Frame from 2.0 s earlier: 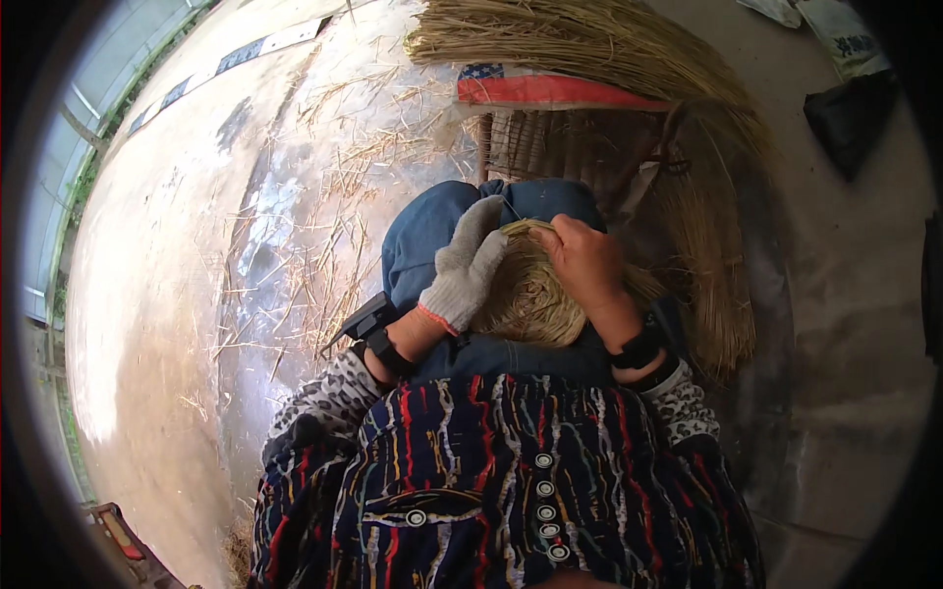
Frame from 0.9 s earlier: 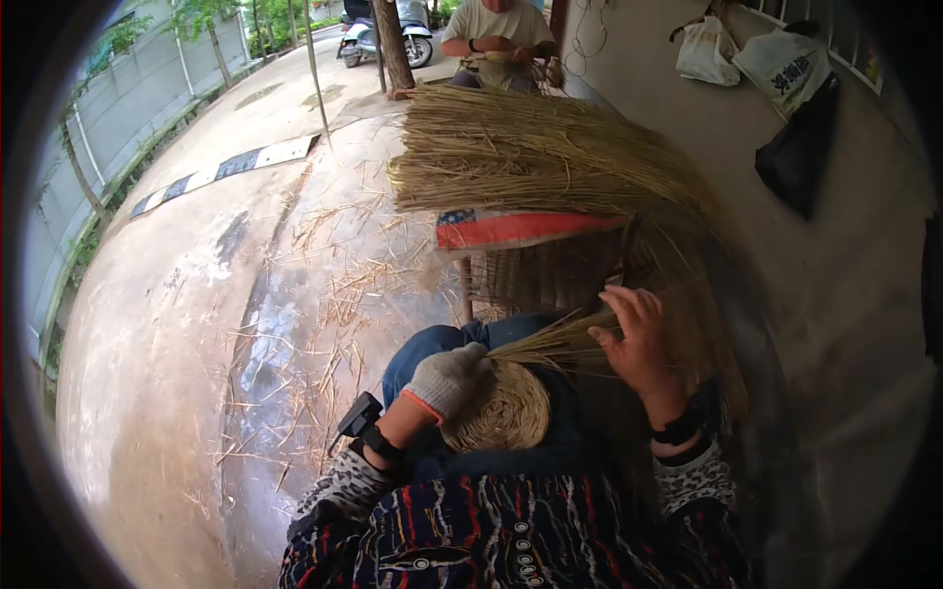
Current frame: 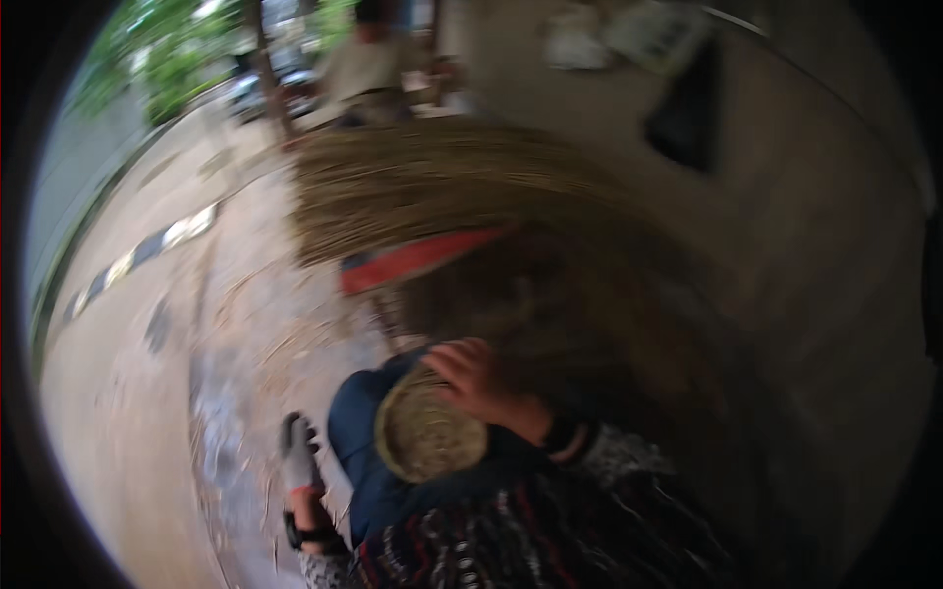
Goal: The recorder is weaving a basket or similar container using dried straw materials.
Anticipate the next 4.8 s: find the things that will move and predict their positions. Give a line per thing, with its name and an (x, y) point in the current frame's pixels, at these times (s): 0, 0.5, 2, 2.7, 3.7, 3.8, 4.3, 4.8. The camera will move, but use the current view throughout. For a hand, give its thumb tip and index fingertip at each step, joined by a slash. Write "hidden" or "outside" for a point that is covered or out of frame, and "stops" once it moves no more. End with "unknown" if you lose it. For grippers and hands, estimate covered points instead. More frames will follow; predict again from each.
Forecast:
coiled straw basket: (432, 424) (406, 398) stops
hank of pale thread: hidden (788, 450) (750, 309) (702, 283) (768, 356) (771, 357) (780, 361) (770, 339)
single strand of thread: hidden hidden hidden (611, 316) hidden hidden (550, 425) (568, 424)
left hand: (300, 421)/(300, 413) (357, 362)/(351, 352) (308, 317)/(307, 308) (565, 346)/(565, 319) (217, 300)/(222, 310) (200, 328)/(205, 335) (383, 366)/(383, 367) (263, 302)/(264, 297)
right hand: (440, 391)/(431, 358) (586, 368)/(594, 359) (783, 284)/(770, 283) (738, 243)/(723, 252) (784, 340)/(778, 339) (788, 343)/(782, 340) (800, 343)/(795, 339) (796, 312)/(784, 310)

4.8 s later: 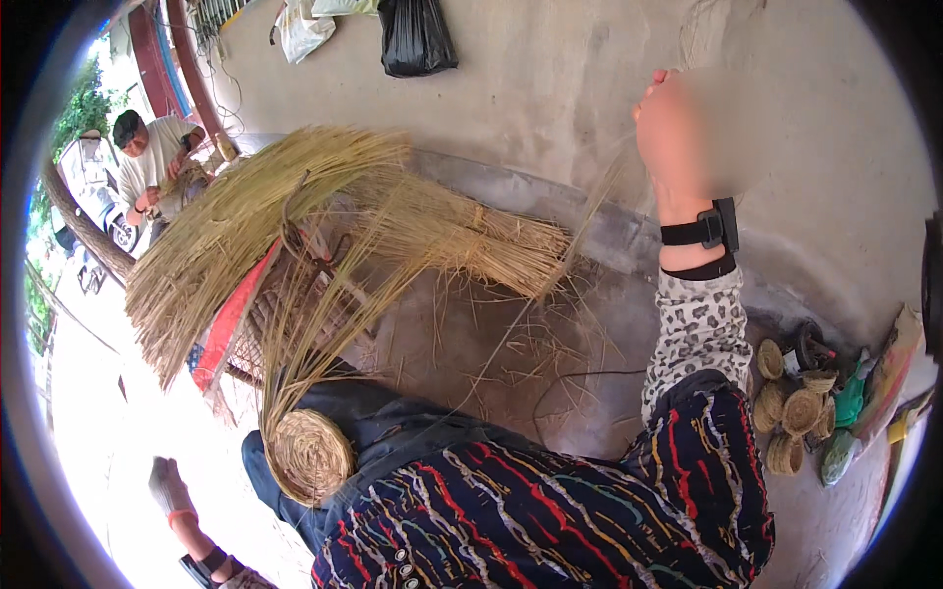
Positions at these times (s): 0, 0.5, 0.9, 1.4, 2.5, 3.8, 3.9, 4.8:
hank of pale thread: (660, 118) (638, 112) (645, 122) (648, 123) hidden hidden hidden hidden
single strand of thread: (479, 375) (468, 316) (457, 254) (503, 351) hidden hidden hidden hidden
left hand: (160, 457)/(160, 451) (463, 388)/(444, 313) (359, 336)/(372, 357) (370, 436)/(393, 437) (170, 494)/(163, 486) (152, 441)/(164, 449) (152, 434)/(170, 445) unknown
right hand: (670, 70)/(653, 75) (660, 56)/(635, 58) (660, 76)/(642, 79) (647, 75)/(632, 83) (675, 229)/(684, 230) (271, 338)/(261, 331) (211, 401)/(189, 387) (137, 392)/(145, 389)

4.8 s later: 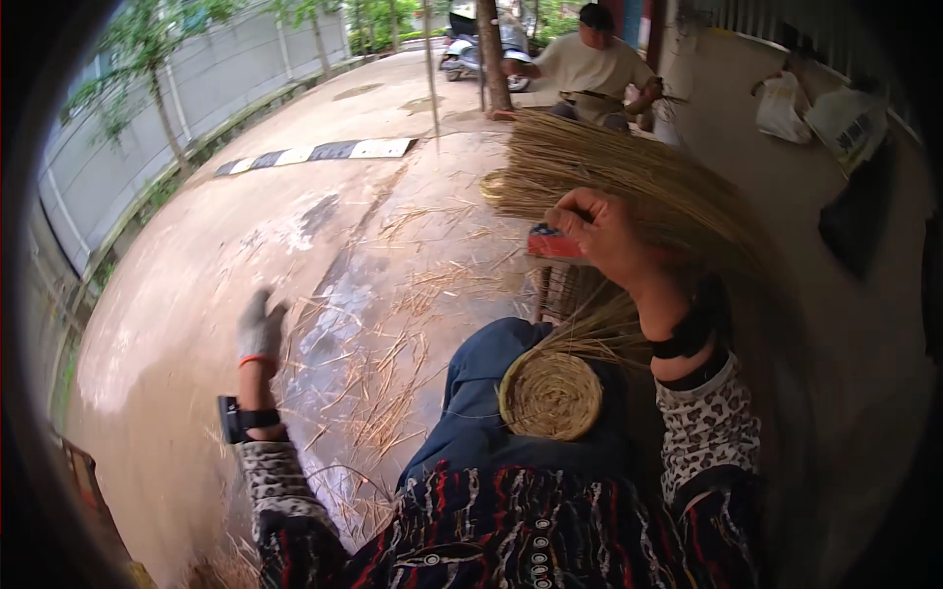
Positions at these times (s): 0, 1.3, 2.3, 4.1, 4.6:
long metal needle: hidden hidden hidden (392, 309) (356, 327)
single strand of thread: hidden (458, 309) (449, 310) hidden (456, 374)
left hand: (279, 303)/(267, 286) (423, 328)/(427, 315) (434, 351)/(434, 354) (422, 328)/(423, 327) (368, 319)/(373, 319)
right hand: (547, 216)/(551, 222) (486, 289)/(488, 286) (473, 258)/(455, 273) (501, 317)/(498, 336) (459, 353)/(453, 378)

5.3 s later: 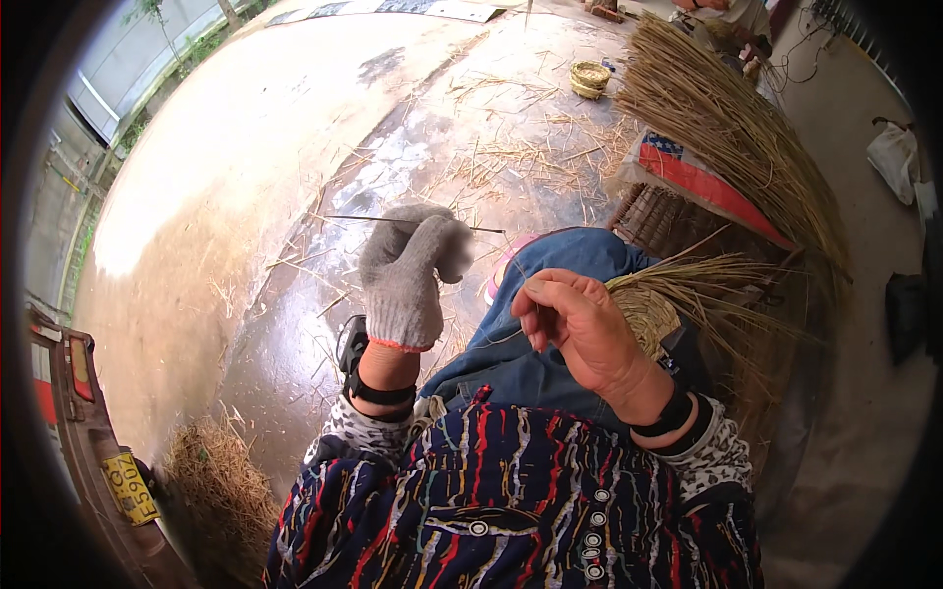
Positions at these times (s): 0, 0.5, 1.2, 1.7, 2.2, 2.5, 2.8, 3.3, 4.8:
long metal needle: (415, 224) (419, 224) (444, 241) (460, 241) (230, 273) (197, 279) hidden hidden hidden
single strand of thread: (523, 302) (528, 287) (535, 269) hidden hidden hidden hidden hidden hidden
left hand: (434, 219)/(440, 212) (439, 220)/(444, 212) (469, 240)/(474, 233) (495, 227)/(503, 234) (273, 182)/(282, 179) (193, 262)/(198, 259) (211, 262)/(215, 257) (516, 198)/(527, 155) (592, 254)/(600, 204)

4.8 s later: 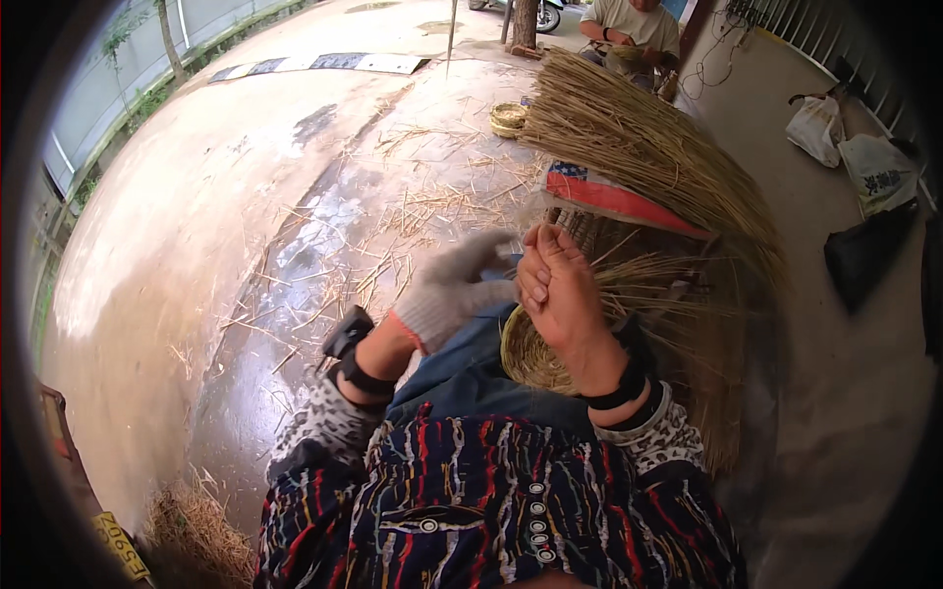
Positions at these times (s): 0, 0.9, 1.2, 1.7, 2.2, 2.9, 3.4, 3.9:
coiled straw basket: (545, 350) (545, 350) (545, 350) (545, 350) (556, 350) (553, 351) (526, 327) (526, 327)
long metal needle: hidden (256, 312) (310, 301) (483, 271) (390, 233) (541, 271) (491, 262) (448, 254)
single strand of thread: hidden hidden hidden hidden hidden (569, 294) (525, 273) (488, 256)
left hand: (500, 282)/(504, 239) (260, 305)/(264, 309) (264, 316)/(267, 317) (501, 292)/(500, 271) (421, 242)/(420, 246) (548, 291)/(549, 298) (502, 235)/(502, 244) (468, 255)/(473, 261)
right hand: (550, 226)/(533, 240) (583, 239)/(568, 240) (579, 242)/(568, 244) (522, 271)/(519, 275) (558, 283)/(566, 264) (561, 334)/(583, 306) (503, 278)/(510, 265) (502, 252)/(496, 258)

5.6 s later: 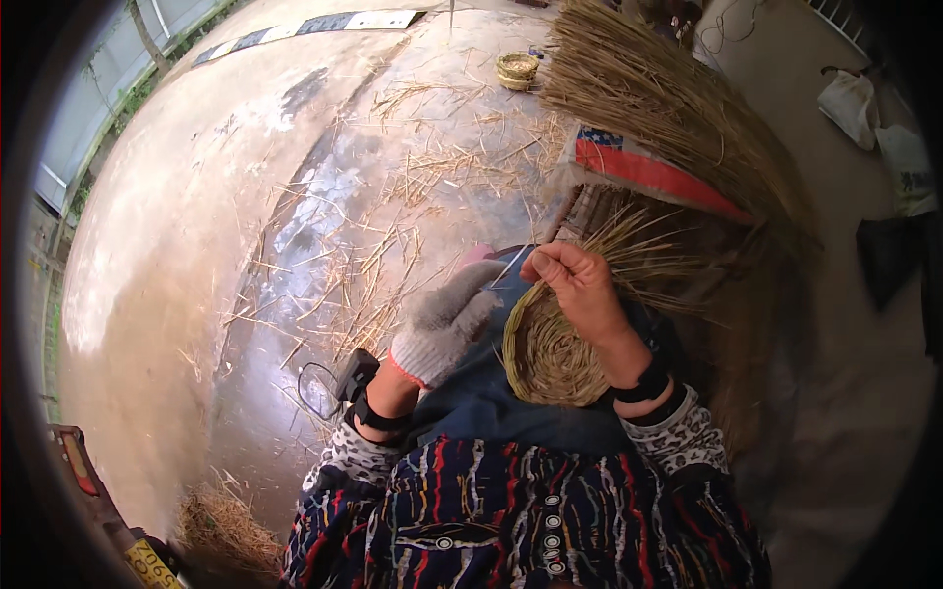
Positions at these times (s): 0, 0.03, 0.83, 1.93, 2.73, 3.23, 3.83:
single strand of thread: hidden hidden hidden hidden (492, 274) (517, 273) (500, 267)
left hand: (489, 296)/(496, 271) (492, 298)/(498, 270) (497, 308)/(508, 265) (498, 293)/(520, 255) (476, 262)/(461, 255) (485, 316)/(480, 323) (485, 211)/(484, 223)
right hand: (534, 257)/(525, 263) (532, 260)/(524, 264) (520, 276)/(519, 274) (518, 276)/(508, 277) (514, 279)/(513, 282) (527, 253)/(524, 253) (509, 272)/(511, 270)

